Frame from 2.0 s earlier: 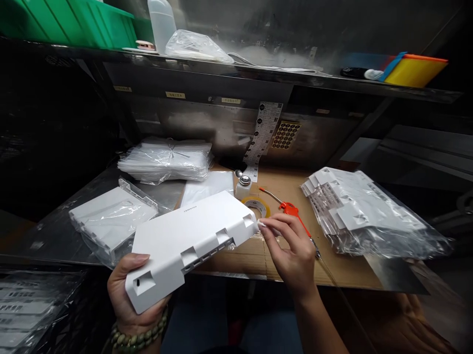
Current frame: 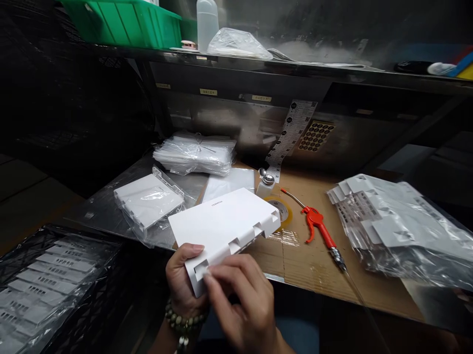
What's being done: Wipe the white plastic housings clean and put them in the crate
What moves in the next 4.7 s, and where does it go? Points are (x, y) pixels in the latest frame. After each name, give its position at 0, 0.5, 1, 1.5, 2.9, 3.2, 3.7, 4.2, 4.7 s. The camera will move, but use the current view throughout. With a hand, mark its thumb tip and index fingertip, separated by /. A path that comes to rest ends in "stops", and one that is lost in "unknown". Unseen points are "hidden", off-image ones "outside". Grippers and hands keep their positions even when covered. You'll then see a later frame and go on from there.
white plastic housing: (222, 231) (229, 238) (244, 245) (248, 242) (246, 234) (237, 220) (247, 227) (250, 227) (250, 229)
small white wiping pad: (207, 274) (334, 251) (310, 240) (315, 239) (321, 242) (257, 254) (226, 272) (221, 271) (283, 256)
left hand: (202, 246)/(200, 229) (148, 241)/(184, 218) (160, 242)/(206, 219) (209, 230)/(212, 216) (213, 212)/(234, 203) (218, 207)/(234, 198) (230, 216)/(248, 206) (229, 217)/(249, 207) (225, 220)/(238, 208)
right hand: (213, 281)/(208, 278) (348, 246)/(340, 242) (312, 237)/(304, 236) (320, 238)/(310, 237) (326, 236)/(313, 236) (257, 257)/(263, 239) (237, 276)/(223, 270) (234, 269)/(220, 265) (287, 258)/(283, 256)

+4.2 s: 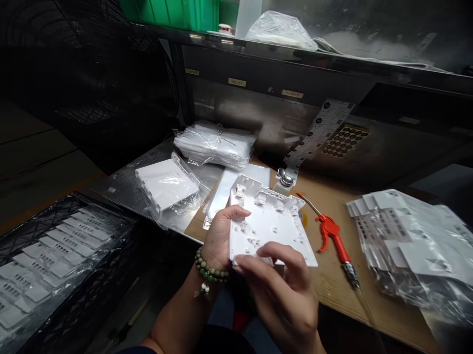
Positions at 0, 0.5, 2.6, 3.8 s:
white plastic housing: (269, 226) (267, 228) (230, 233) (288, 284)
small white wiping pad: (239, 265) (305, 262) (336, 250) (297, 234)
left hand: (250, 213)/(269, 205) (243, 214)/(255, 204) (197, 226)/(195, 220) (293, 289)/(282, 223)
right hand: (251, 265)/(240, 259) (308, 265)/(307, 262) (348, 255)/(343, 248) (317, 243)/(318, 236)

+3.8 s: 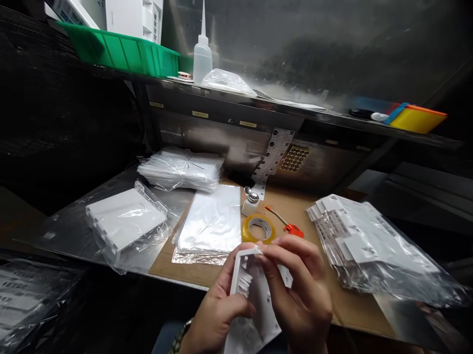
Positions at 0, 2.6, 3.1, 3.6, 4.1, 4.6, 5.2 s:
white plastic housing: (253, 305) (97, 351) (155, 335) (209, 320) (259, 305) (288, 292) (297, 286)
small white wiping pad: (257, 251) (258, 230) stops
red air blow gun: (293, 231) hidden hidden (306, 240) stops
left hand: (254, 310)/(247, 242) outside/(87, 339) unknown

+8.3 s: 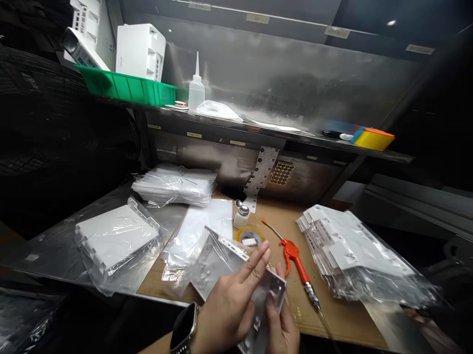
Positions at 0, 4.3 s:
white plastic housing: (235, 280) (356, 234)
clear plastic bag: (222, 270) (358, 236)
left hand: (243, 298)/(271, 253) (179, 283)/(192, 244)

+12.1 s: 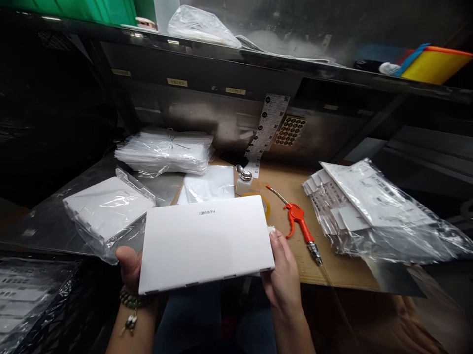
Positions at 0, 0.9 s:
white plastic housing: (205, 242) (225, 241)
small white wiping pad: (271, 231) (291, 230)
left hand: (119, 240)/(172, 219) (186, 255)/(201, 253)
right hand: (273, 231)/(265, 228) (296, 224)/(280, 233)

